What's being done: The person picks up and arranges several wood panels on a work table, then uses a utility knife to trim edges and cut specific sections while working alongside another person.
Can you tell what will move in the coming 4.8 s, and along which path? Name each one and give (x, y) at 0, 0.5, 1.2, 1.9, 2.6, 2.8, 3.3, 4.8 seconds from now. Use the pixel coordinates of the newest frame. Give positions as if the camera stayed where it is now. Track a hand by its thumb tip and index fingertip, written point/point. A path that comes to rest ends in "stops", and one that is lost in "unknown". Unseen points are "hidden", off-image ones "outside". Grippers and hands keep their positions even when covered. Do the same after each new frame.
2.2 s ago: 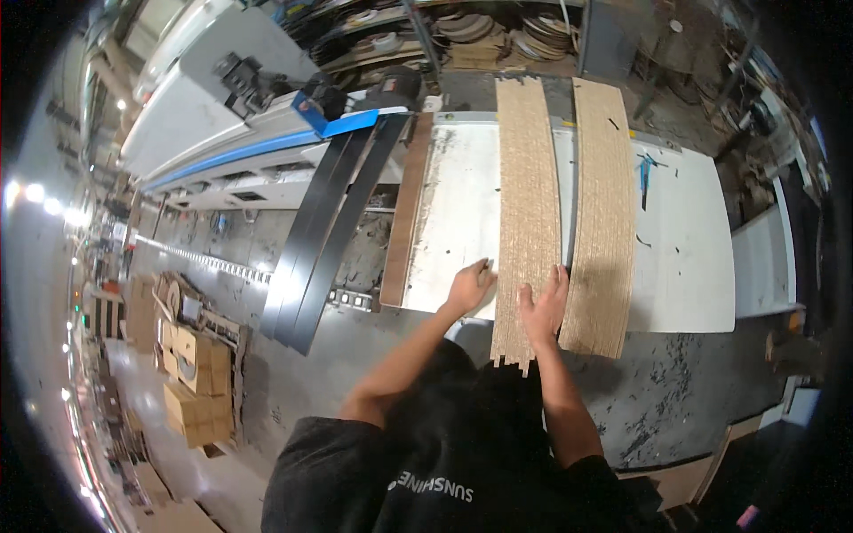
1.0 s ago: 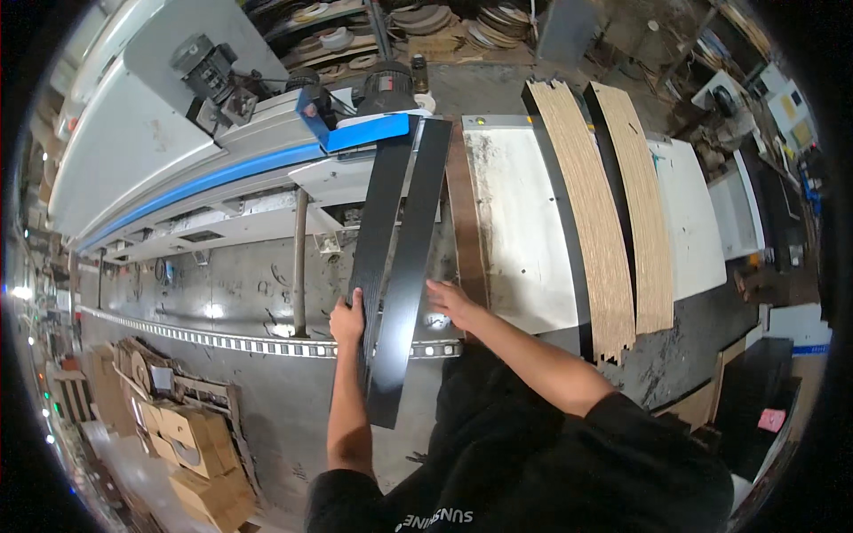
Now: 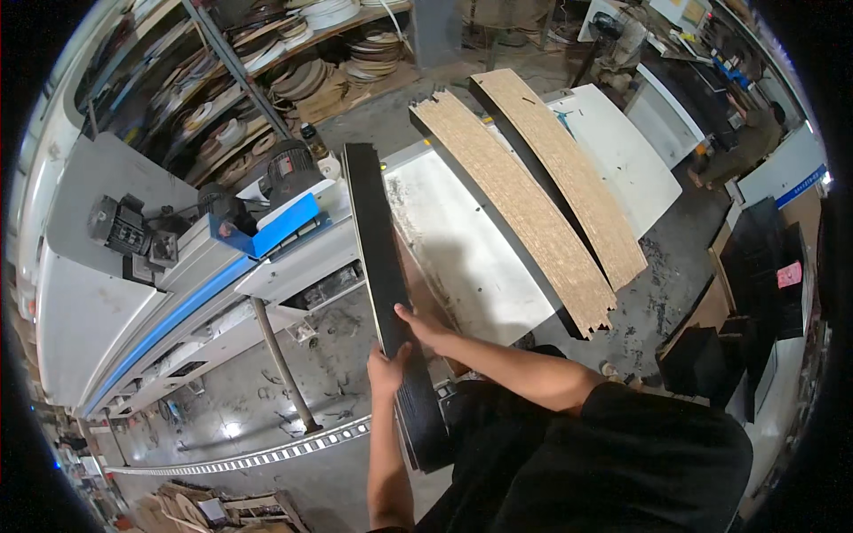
bunch of long black panels: (388, 293) (432, 238) (489, 219) hidden hidden hidden hidden hidden
thick stack of black-faced chipboard panels: (562, 171) (562, 171) (562, 171) (562, 171) (562, 171) (562, 171) (562, 171) (571, 206)
blue utility knife: (565, 124) (565, 124) (565, 124) (565, 124) (576, 153) (613, 160) (616, 146) (616, 137)
thin black edge-banding strip: (609, 172) (609, 172) (609, 172) (609, 172) (578, 147) (614, 151) hidden hidden
left hand: (407, 346)/(397, 345) (457, 269)/(430, 270) (505, 263)/(482, 256) (606, 253)/(591, 240) (623, 260)/(608, 260) (633, 223)/(618, 211) (664, 255)/(663, 242) (611, 283)/(595, 275)
right hand: (397, 304)/(396, 314) (563, 270)/(588, 249) (564, 291)/(575, 268) (626, 247)/(627, 240) (566, 150)/(559, 138) (600, 157)/(592, 144) (605, 140)/(600, 124) (623, 261)/(597, 278)

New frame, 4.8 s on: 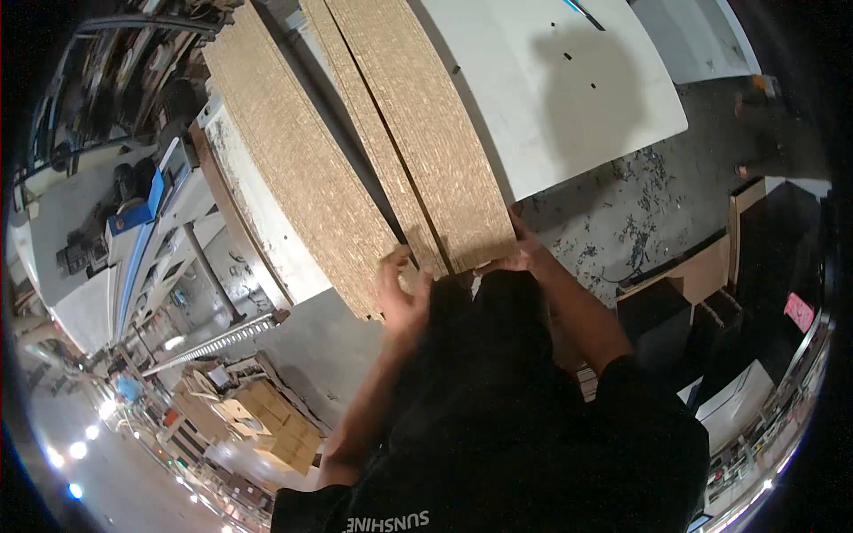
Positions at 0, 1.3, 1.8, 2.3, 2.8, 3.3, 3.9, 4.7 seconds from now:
thick stack of black-faced chipboard panels: (424, 120) (428, 85) (452, 78) (455, 59) (451, 37) (459, 34) (479, 52) (521, 21)
left hand: (427, 267)/(404, 250) (440, 210)/(439, 203) (452, 153)/(465, 163) (427, 94)/(466, 81) (438, 85)/(462, 74) (474, 41)/(445, 36) (537, 71)/(470, 45) (443, 89)/(371, 91)
right hand: (516, 210)/(473, 221) (472, 243)/(519, 192) (503, 246)/(549, 193) (534, 250)/(580, 173) (558, 238)/(580, 168) (536, 249)/(518, 213) (535, 252)/(523, 243) (550, 192)/(595, 143)

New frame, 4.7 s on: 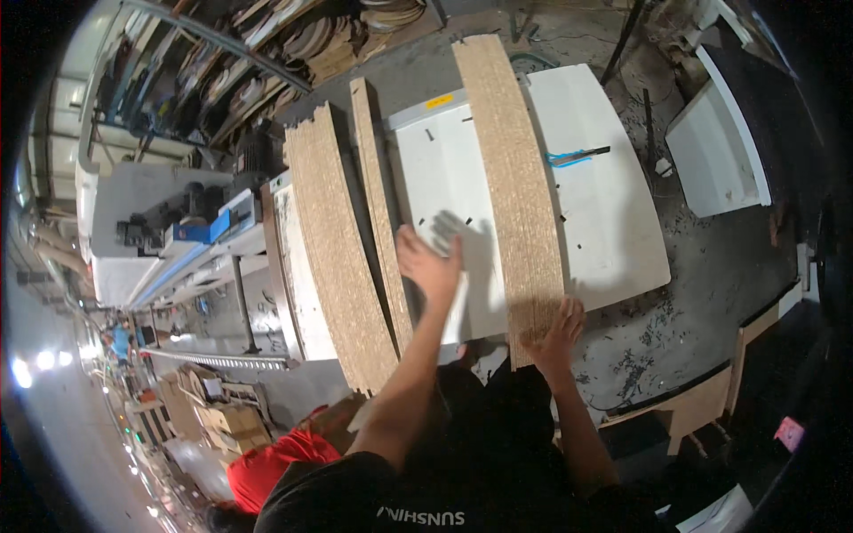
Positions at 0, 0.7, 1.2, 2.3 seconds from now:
thick stack of black-faced chipboard panels: (520, 193) (486, 202) (486, 202) (513, 183)
thin bunch of black-faced chipboard panels: (381, 213) (416, 211) (448, 191) (441, 207)
left hand: (455, 237)/(401, 228) (424, 259)/(402, 252) (429, 235)/(421, 247) (458, 249)/(438, 243)
right hand: (519, 333)/(568, 297) (426, 354)/(446, 337) (482, 337)/(505, 307) (526, 289)/(557, 267)

